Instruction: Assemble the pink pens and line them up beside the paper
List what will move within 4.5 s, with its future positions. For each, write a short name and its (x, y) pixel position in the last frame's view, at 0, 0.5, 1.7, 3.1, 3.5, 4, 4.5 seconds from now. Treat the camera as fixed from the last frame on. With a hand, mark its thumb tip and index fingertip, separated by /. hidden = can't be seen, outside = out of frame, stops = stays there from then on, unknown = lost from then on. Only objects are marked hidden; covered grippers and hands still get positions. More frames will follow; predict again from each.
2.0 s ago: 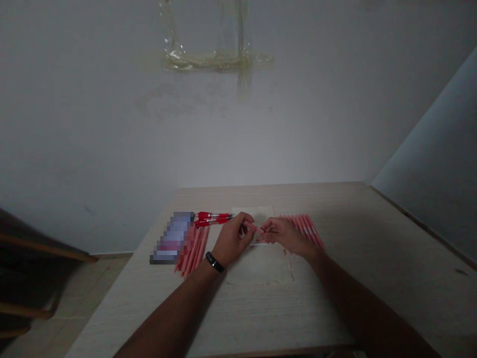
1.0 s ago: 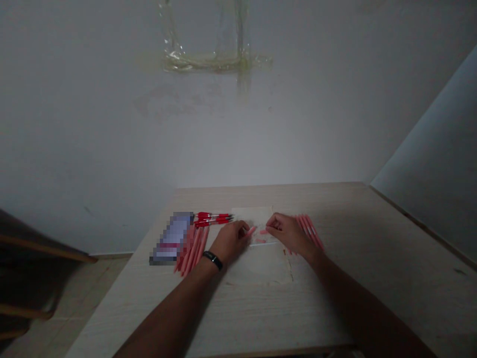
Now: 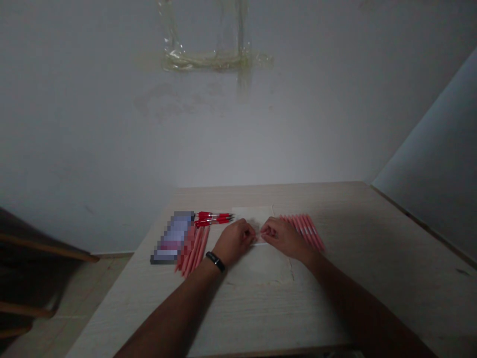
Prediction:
left hand: (253, 235)/(254, 238) (254, 234)/(250, 239) (239, 214)/(235, 225) (250, 229)/(248, 229) stops
right hand: (263, 236)/(263, 236) (265, 234)/(265, 236) (284, 215)/(288, 222) (283, 214)/(297, 226) stops

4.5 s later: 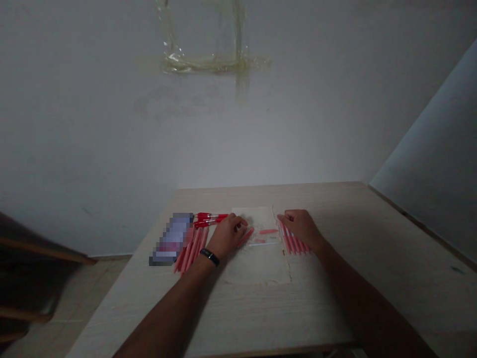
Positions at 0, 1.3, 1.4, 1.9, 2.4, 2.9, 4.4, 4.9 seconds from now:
left hand: (247, 227)/(247, 228) (251, 229)/(249, 230) (252, 231)/(250, 231) (252, 236)/(251, 237) (251, 237)/(251, 237) (251, 238)/(249, 239) (250, 233)/(252, 234) (251, 235)/(254, 235)
right hand: (279, 216)/(291, 226) (278, 218)/(285, 225) (276, 220)/(282, 226) (264, 237)/(265, 237) stops

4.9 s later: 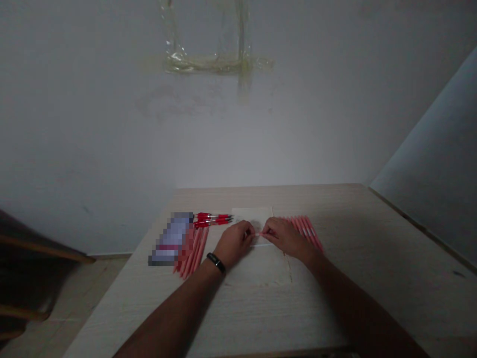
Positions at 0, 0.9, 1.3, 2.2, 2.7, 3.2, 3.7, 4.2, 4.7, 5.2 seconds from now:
clear pen cap with pink clip: (259, 235) (260, 230) (265, 228) (262, 228) (258, 233) (253, 226) (254, 227) (255, 226) (255, 226) hidden
left hand: (252, 236)/(254, 236) (253, 233)/(254, 230) (251, 238)/(252, 234) (252, 234)/(255, 229) (254, 237)/(260, 231) (252, 229)/(254, 220) (253, 231)/(257, 227) (252, 236)/(255, 234) (252, 237)/(255, 234) (259, 247)/(259, 243)
right hand: (262, 236)/(265, 236) (266, 231)/(267, 233) (270, 229)/(270, 231) (271, 229)/(270, 230) (265, 233)/(264, 232) (269, 230)/(266, 230) (272, 237)/(272, 238) (273, 248)/(272, 248) stops

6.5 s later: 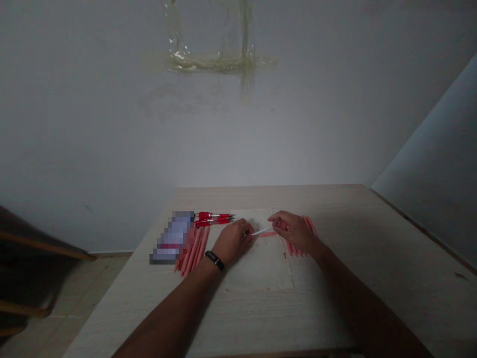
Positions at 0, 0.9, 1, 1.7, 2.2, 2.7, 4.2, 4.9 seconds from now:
pink pen rear barrel: (269, 234) (269, 234) (269, 234) (269, 234) (268, 232) (278, 221) (265, 236) (267, 227)
white pen refill: (262, 231) (261, 235) (261, 235) (262, 231) (259, 229) (258, 228) (255, 237) hidden
left hand: (251, 236)/(253, 237) (252, 237)/(255, 238) (252, 238)/(254, 238) (250, 237)/(252, 237) (252, 235)/(250, 236) (251, 234)/(247, 235) (258, 239)/(260, 227) (254, 235)/(251, 232)
right hand: (276, 227)/(270, 221) (270, 234)/(268, 234) (270, 234)/(269, 236) (271, 235)/(269, 230) (275, 231)/(275, 231) (281, 223)/(280, 222) (265, 237)/(266, 236) (271, 231)/(269, 230)

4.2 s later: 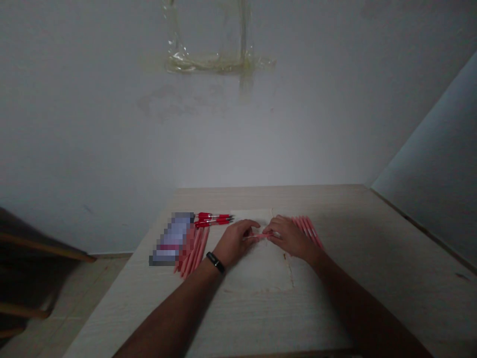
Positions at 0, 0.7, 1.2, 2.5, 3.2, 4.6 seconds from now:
pink pen rear barrel: (265, 237) (267, 228) (267, 227) (275, 225) (268, 229) (267, 230)
pink pen front barrel: hidden (251, 237) (253, 237) (248, 227) (255, 231) (254, 232)
white pen refill: (255, 238) hidden hidden (260, 225) hidden hidden
left hand: (258, 240)/(260, 228) (254, 236)/(251, 233) (256, 238)/(252, 234) (248, 230)/(252, 227) (253, 234)/(258, 232) (251, 234)/(258, 232)
right hand: (265, 238)/(266, 237) (271, 231)/(269, 231) (271, 230)/(269, 230) (280, 227)/(275, 226) (272, 228)/(267, 225) (271, 231)/(274, 234)

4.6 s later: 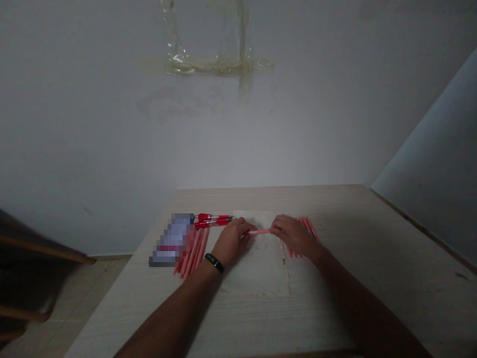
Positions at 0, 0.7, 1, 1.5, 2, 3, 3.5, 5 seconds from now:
pink pen rear barrel: (267, 231) (266, 232) (268, 231) (271, 227) (233, 222) (236, 221) (238, 221) (284, 214)
pink pen front barrel: (254, 233) (254, 233) (254, 233) (257, 232) (251, 225) (253, 229) (254, 228) (269, 222)
left hand: (251, 234)/(257, 232) (252, 236)/(258, 234) (252, 235)/(258, 233) (254, 237)/(258, 234) (254, 225)/(252, 226) (256, 229)/(256, 229) (257, 229)/(256, 230) (261, 249)/(262, 231)
right hand: (270, 231)/(274, 235) (270, 232)/(274, 238) (269, 233)/(273, 235) (270, 230)/(273, 231) (272, 245)/(269, 236) (267, 236)/(266, 235) (267, 236)/(266, 235) (278, 217)/(277, 220)

